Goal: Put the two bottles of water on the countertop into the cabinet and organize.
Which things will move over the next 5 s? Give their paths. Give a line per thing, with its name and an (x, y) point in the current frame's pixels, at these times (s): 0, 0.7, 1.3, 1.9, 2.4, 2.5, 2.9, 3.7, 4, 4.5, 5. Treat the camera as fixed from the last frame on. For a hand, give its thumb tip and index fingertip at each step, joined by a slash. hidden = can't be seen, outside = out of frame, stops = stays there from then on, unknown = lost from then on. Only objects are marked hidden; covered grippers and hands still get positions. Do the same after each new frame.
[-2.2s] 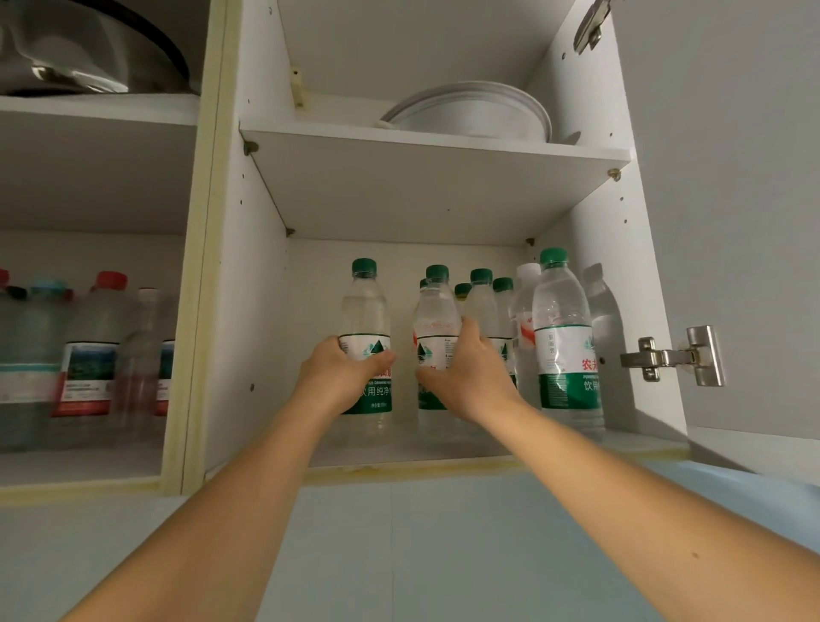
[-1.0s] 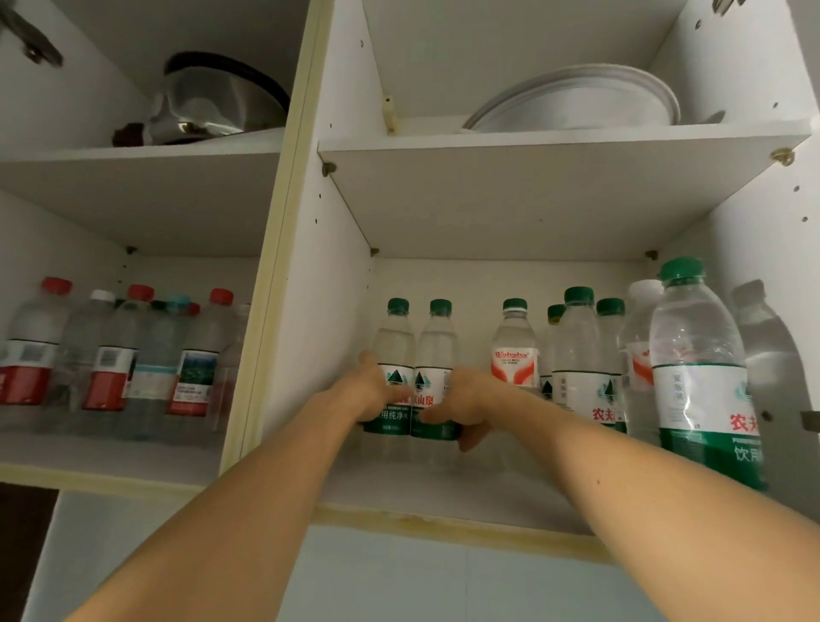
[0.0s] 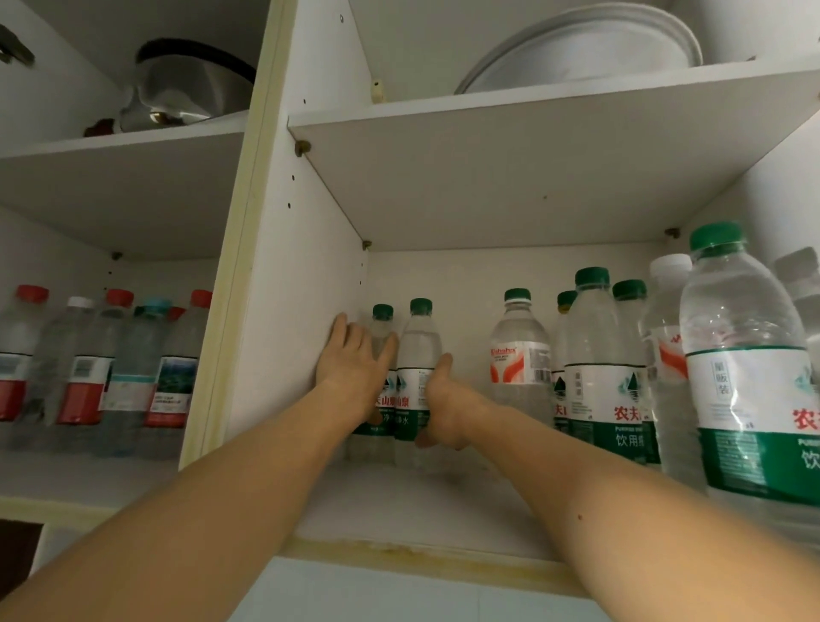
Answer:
green-cap green-label water bottle: (416, 381) (394, 387) (388, 387) (391, 360) stops
green-cap red-label Wahaha bottle: (520, 372) (520, 372) (520, 372) (520, 372) (522, 382) (521, 382) (492, 378) (466, 382) stops
green-cap green-label water bottle: (603, 381) (603, 381) (603, 381) (603, 381) (588, 384) (590, 385) (560, 384) (514, 386) (511, 384) stops
left hand: (375, 412)/(390, 325) (374, 413)/(373, 324) (376, 380)/(373, 340) (473, 373)/(465, 324) (547, 368)/(518, 357) (545, 372)/(526, 358) (516, 377)/(485, 356) (493, 382)/(449, 344) (480, 412)/(454, 320) (464, 412)/(463, 318) (479, 415)/(465, 324)
right hand: (416, 427)/(460, 360) (413, 440)/(430, 335) (414, 412)/(426, 338) (560, 395)/(561, 300) (601, 434)/(585, 312) (598, 430)/(590, 310) (548, 410)/(584, 313) (505, 416)/(533, 330) (500, 414)/(528, 344) (489, 394)/(521, 346) (495, 418)/(513, 323)

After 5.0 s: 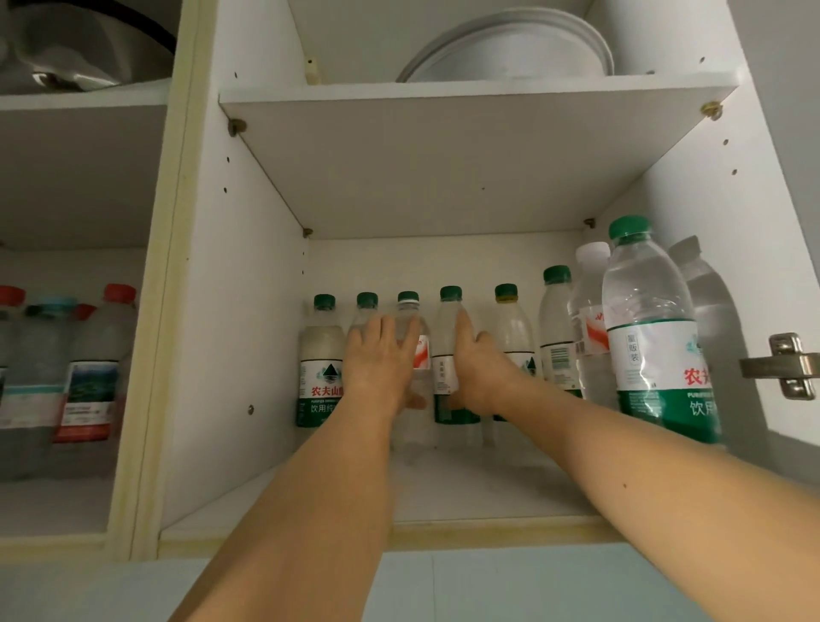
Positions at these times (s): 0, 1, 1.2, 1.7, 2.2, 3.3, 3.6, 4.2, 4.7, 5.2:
green-cap green-label water bottle: (560, 353) (560, 353) (560, 353) (560, 353) (560, 353) (560, 353) (560, 353) (560, 353) (578, 361) (598, 361)
white-cap red-label Wahaha bottle: (593, 340) (593, 340) (593, 340) (593, 340) (593, 340) (472, 361) (359, 383) (343, 368) (330, 356) (330, 356)
green-cap green-label water bottle: (653, 344) (653, 344) (653, 344) (653, 344) (652, 352) (517, 356) (398, 365) (357, 362) stops
left hand: (429, 398)/(412, 311) (415, 405)/(406, 314) (417, 402)/(407, 314) (425, 354)/(394, 301) (572, 304)/(513, 274) (538, 297)/(496, 261) (422, 301)/(383, 260) (429, 276)/(357, 197) (534, 360)/(505, 271) (548, 380)/(527, 294)
right hand: (444, 399)/(457, 308) (459, 412)/(446, 313) (459, 410)/(448, 316) (513, 311)/(513, 236) (597, 370)/(646, 295) (523, 354)/(512, 356) (390, 371)/(391, 361) (406, 333)/(423, 316) (551, 381)/(584, 326) (580, 381)/(601, 344)

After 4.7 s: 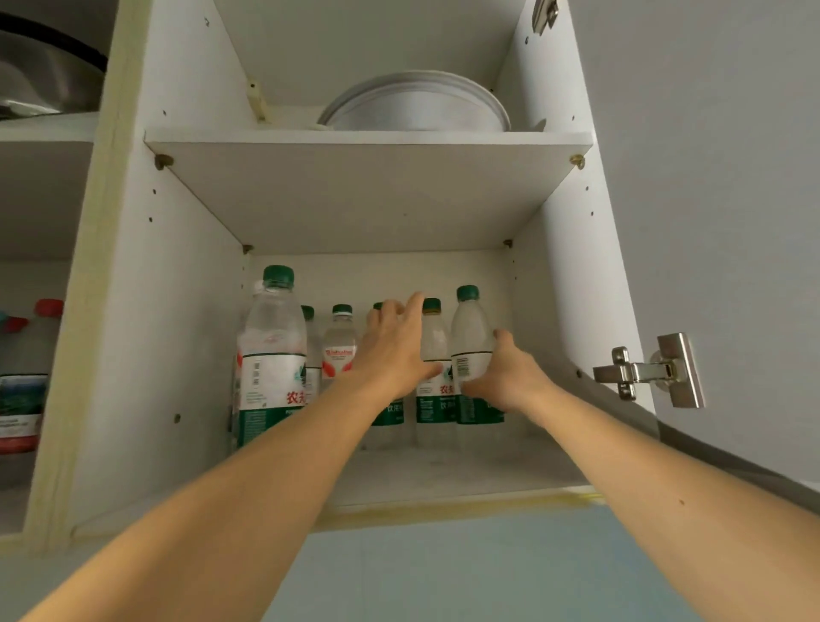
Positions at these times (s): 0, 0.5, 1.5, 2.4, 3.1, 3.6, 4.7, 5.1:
green-cap green-label water bottle: (474, 369) (494, 369) (475, 373) (460, 372) stops
green-cap green-label water bottle: (273, 372) (273, 372) (273, 372) (273, 372) (272, 378) (306, 379) (491, 367) (492, 371)
left hand: (444, 369)/(421, 290) (463, 385)/(449, 308) (435, 400)/(426, 318) (431, 388)/(423, 317) (204, 350)/(218, 349) (222, 399)/(226, 396) (328, 419)/(275, 360) (329, 421)/(275, 356)
right hand: (457, 387)/(491, 337) (484, 386)/(505, 353) (471, 393)/(480, 376) (457, 382)/(463, 371) (277, 385)/(323, 345) (288, 409)/(325, 379) (511, 437)/(488, 322) (495, 431)/(487, 323)

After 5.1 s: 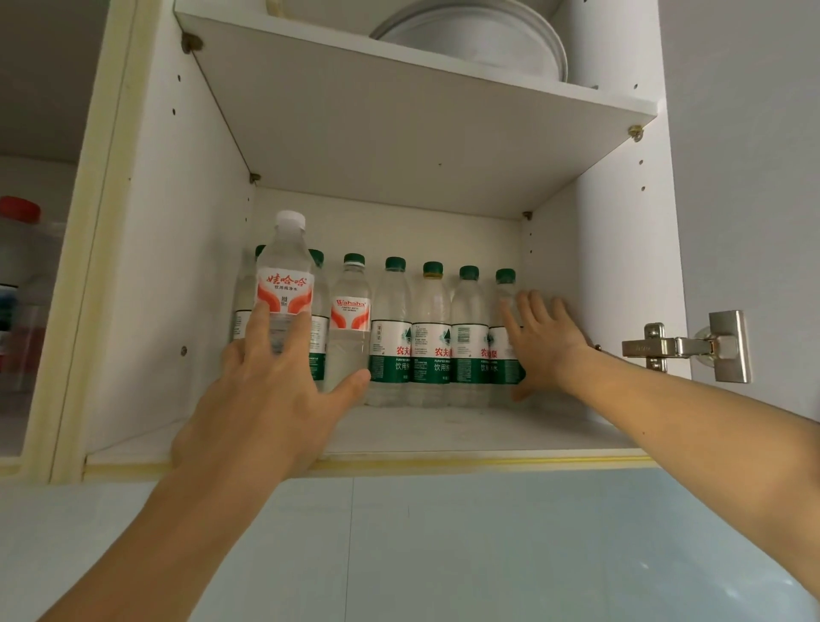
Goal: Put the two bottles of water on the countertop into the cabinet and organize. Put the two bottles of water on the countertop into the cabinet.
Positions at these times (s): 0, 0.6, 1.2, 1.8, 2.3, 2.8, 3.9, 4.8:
left hand: (367, 367)/(303, 294) (355, 356)/(295, 309) (205, 392)/(230, 396) outside unknown
right hand: (502, 397)/(506, 291) (473, 353)/(484, 294) (315, 490)/(329, 523) outside unknown

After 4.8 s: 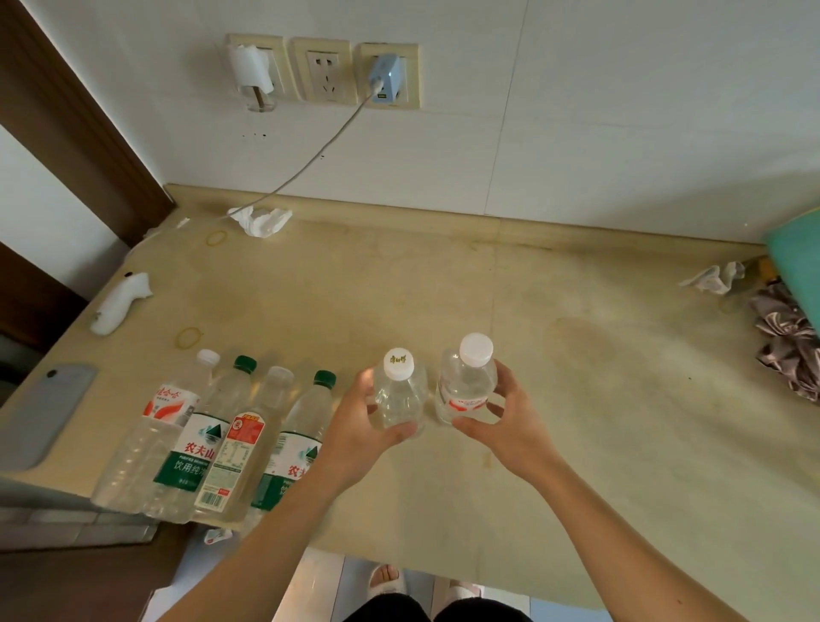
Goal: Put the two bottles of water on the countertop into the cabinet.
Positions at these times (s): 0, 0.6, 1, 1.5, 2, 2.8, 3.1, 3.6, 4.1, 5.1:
clear unlabeled white-cap bottle: (400, 395) (395, 372) (446, 224) hidden hidden hidden hidden hidden hidden hidden
white-cap red-label Wahaha bottle: (466, 382) (495, 370) (608, 260) hidden hidden hidden hidden hidden hidden hidden
clear bottle with red and yellow label: (241, 449) (241, 449) (241, 449) (241, 449) (241, 449) (241, 449) (241, 449) (241, 449) (238, 443) (273, 347)
green-cap green-label water bottle: (292, 455) (292, 455) (292, 455) (292, 455) (292, 455) (292, 455) (292, 455) (292, 455) (296, 461) (337, 361)
left hand: (419, 426)/(392, 371) (420, 406)/(400, 370) (487, 274)/(449, 192) unknown
right hand: (452, 421)/(476, 359) (466, 416)/(485, 373) (533, 317)/(576, 256) unknown

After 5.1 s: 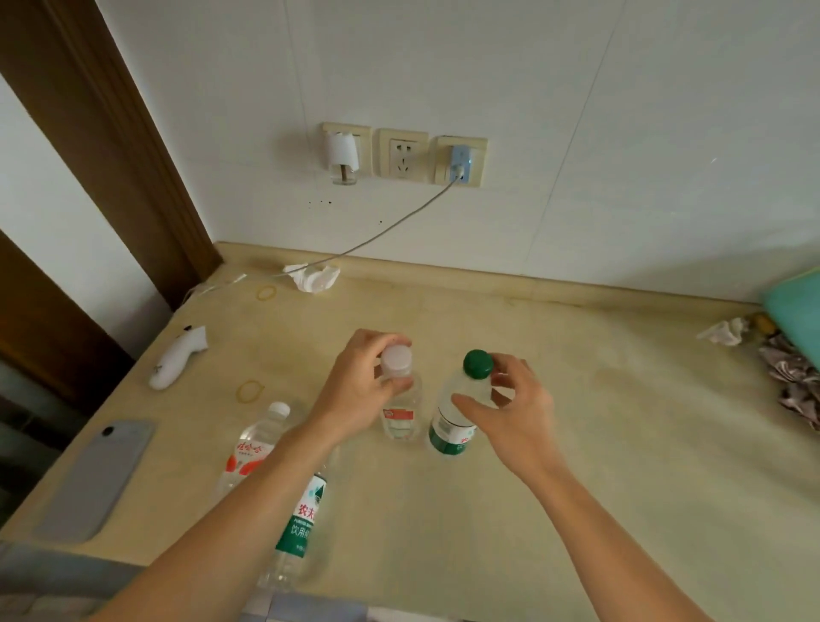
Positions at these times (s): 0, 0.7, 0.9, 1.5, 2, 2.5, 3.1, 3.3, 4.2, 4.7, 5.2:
clear bottle with red and yellow label: (398, 395) (426, 409) (425, 407) (421, 407) (577, 233) hidden hidden hidden outside outside outside
green-cap green-label water bottle: (460, 408) (488, 402) (488, 401) (488, 404) (707, 270) hidden hidden hidden outside outside outside
left hand: (409, 382)/(407, 343) (435, 398)/(434, 360) (438, 415)/(411, 365) (436, 439)/(415, 391) (594, 286)/(562, 222) unknown
right hand: (455, 399)/(474, 365) (474, 402)/(493, 361) (474, 411)/(496, 369) (460, 436)/(484, 395) (630, 323)/(664, 282) unknown

